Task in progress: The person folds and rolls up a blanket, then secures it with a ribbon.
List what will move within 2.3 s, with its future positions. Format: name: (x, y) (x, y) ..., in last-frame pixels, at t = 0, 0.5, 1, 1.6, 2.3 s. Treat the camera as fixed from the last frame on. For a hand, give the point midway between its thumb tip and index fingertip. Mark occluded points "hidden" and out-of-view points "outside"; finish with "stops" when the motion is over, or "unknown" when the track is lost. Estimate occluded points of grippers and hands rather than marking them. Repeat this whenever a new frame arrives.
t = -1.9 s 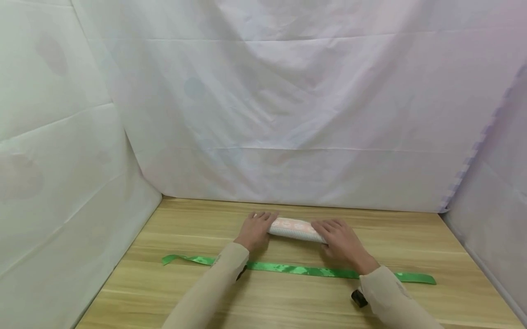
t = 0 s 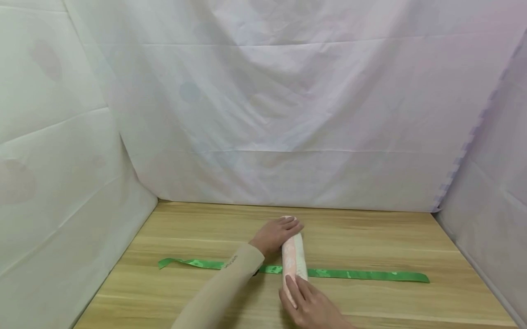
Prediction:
left hand: (296, 233) (295, 245) (294, 244) (294, 241) (286, 233)
right hand: (281, 311) (276, 322) (273, 326) (272, 327) (288, 303)

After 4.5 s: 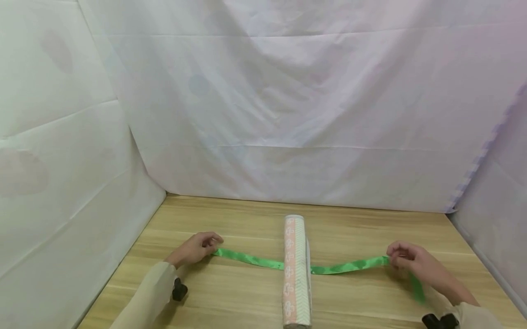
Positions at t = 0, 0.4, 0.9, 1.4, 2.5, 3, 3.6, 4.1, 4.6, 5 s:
green satin ribbon: (298, 268) (298, 268) (298, 268) (298, 267) (298, 266) (297, 266) (289, 272) (277, 273) (280, 272) (285, 270)
left hand: (218, 247) (219, 247) (218, 247) (218, 247) (219, 247) (218, 247) (224, 239) (246, 234) (263, 237) (265, 240)
right hand: (393, 259) (383, 241) (368, 230) (328, 226) (239, 284) (233, 299) (253, 273) (262, 249) (263, 246) (271, 246)

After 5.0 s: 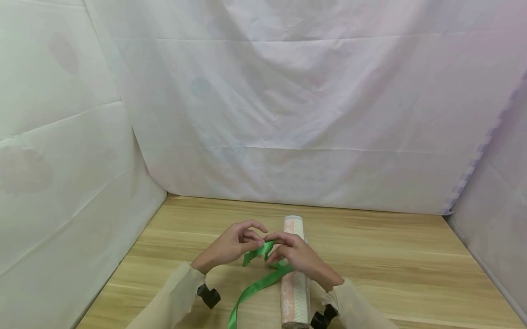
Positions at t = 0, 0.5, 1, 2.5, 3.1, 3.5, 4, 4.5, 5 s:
green satin ribbon: (283, 269) (292, 267) stops
left hand: (264, 239) (266, 258) (275, 268) (268, 268) stops
right hand: (270, 245) (291, 246) (312, 250) (316, 269) (299, 264) (301, 264) (301, 269) stops

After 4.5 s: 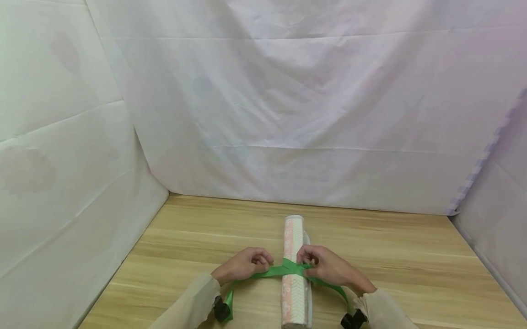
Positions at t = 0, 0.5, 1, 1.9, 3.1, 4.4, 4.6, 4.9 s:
green satin ribbon: (294, 267) (293, 265) (293, 261) stops
right hand: (302, 272) (302, 269) (300, 257) (298, 261) (310, 244) (329, 255) (329, 259) (332, 261)

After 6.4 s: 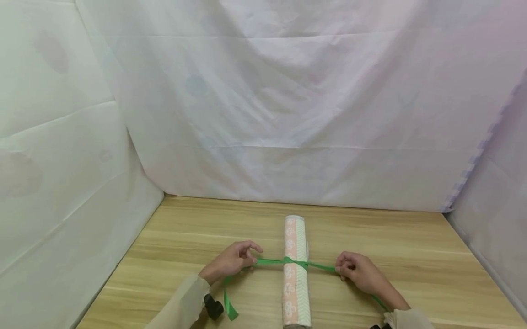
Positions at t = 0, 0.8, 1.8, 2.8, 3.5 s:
left hand: (260, 259) (267, 262) (282, 261) (285, 254) (285, 256)
right hand: (338, 272) (334, 271) (334, 272) (330, 248) (305, 230)

